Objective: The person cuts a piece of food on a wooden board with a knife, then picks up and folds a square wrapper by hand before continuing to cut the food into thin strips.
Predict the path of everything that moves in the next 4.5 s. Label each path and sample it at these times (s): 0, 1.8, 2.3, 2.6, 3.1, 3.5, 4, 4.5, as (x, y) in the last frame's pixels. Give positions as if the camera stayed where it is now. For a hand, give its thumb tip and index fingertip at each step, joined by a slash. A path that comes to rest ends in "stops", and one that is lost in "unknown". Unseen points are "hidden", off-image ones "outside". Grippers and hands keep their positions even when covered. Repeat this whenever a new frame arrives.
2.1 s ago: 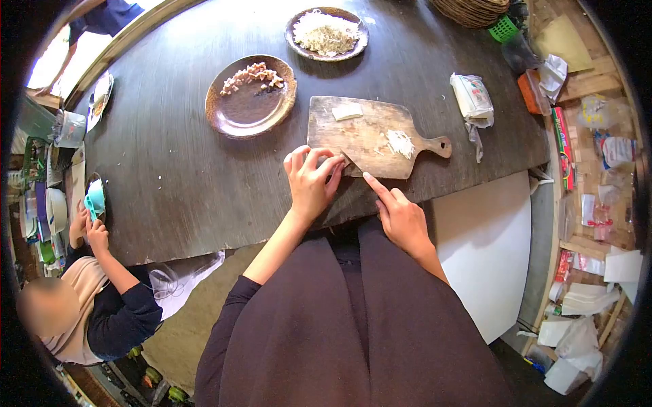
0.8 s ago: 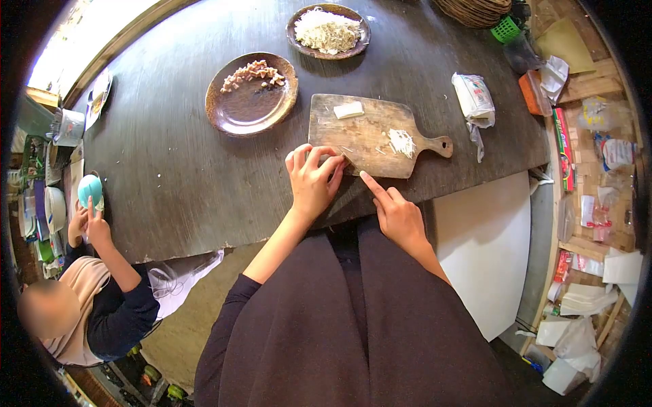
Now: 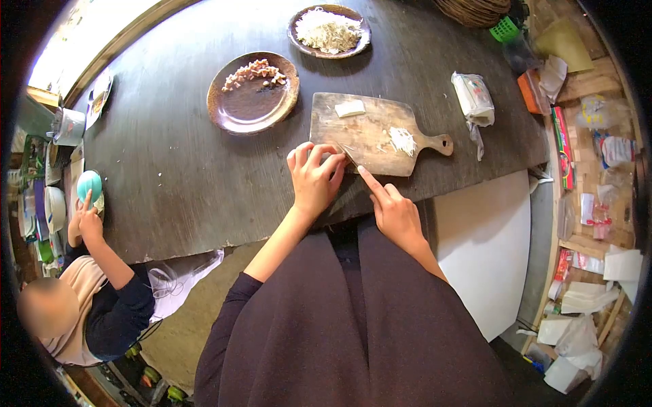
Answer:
right hand: (373, 198)/(361, 169) (372, 198)/(359, 167) (370, 198)/(358, 167) (371, 196)/(358, 166) (378, 203)/(367, 173) (382, 206)/(372, 176) (377, 200)/(365, 172) unknown

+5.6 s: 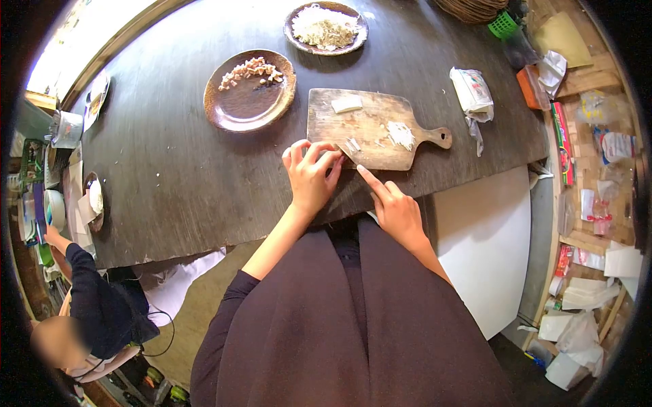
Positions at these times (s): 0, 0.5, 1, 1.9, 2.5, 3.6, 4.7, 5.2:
kitchen knife: (352, 161) (354, 164) (352, 165) (347, 156) (350, 162) (346, 154) (347, 160) (341, 151)
right hand: (374, 195)/(361, 167) (374, 200)/(363, 171) (373, 201)/(362, 172) (368, 193)/(357, 165) (370, 198)/(359, 170) (367, 194)/(357, 163) (366, 197)/(357, 167) (362, 190)/(353, 160)

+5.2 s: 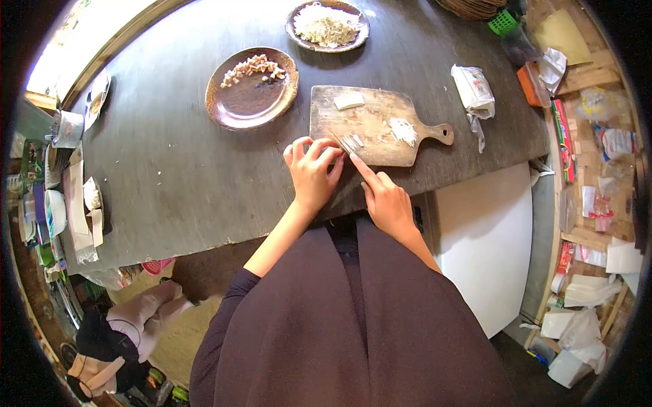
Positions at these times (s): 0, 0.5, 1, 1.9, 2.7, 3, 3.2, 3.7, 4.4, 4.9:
kitchen knife: (344, 148) (349, 154) (348, 150) (347, 151) (361, 159) (357, 164) (355, 162) (363, 159) (352, 159) (355, 163)
right hand: (365, 186)/(356, 156) (369, 194)/(359, 163) (368, 189)/(360, 159) (366, 190)/(357, 159) (379, 200)/(372, 170) (376, 204)/(367, 174) (375, 201)/(366, 172) (381, 199)/(373, 169) (372, 195)/(361, 168) (375, 202)/(365, 173)

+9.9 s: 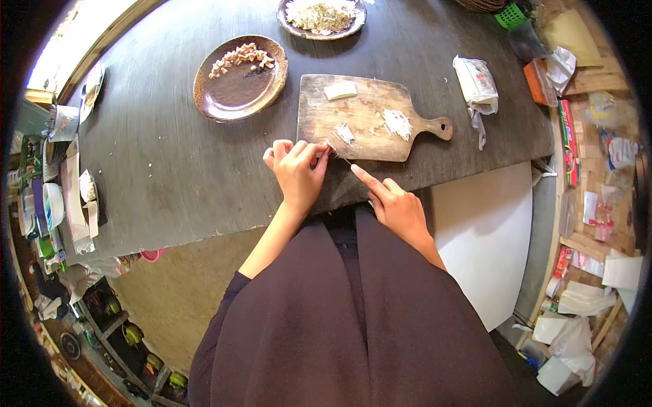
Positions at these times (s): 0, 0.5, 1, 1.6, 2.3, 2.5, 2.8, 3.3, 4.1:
right hand: (372, 196)/(356, 167) (364, 185)/(349, 158) (377, 191)/(361, 161) (368, 189)/(351, 162) (375, 192)/(358, 164) (375, 192)/(357, 164) (371, 188)/(353, 161) (375, 191)/(356, 161) (374, 183)/(358, 154)

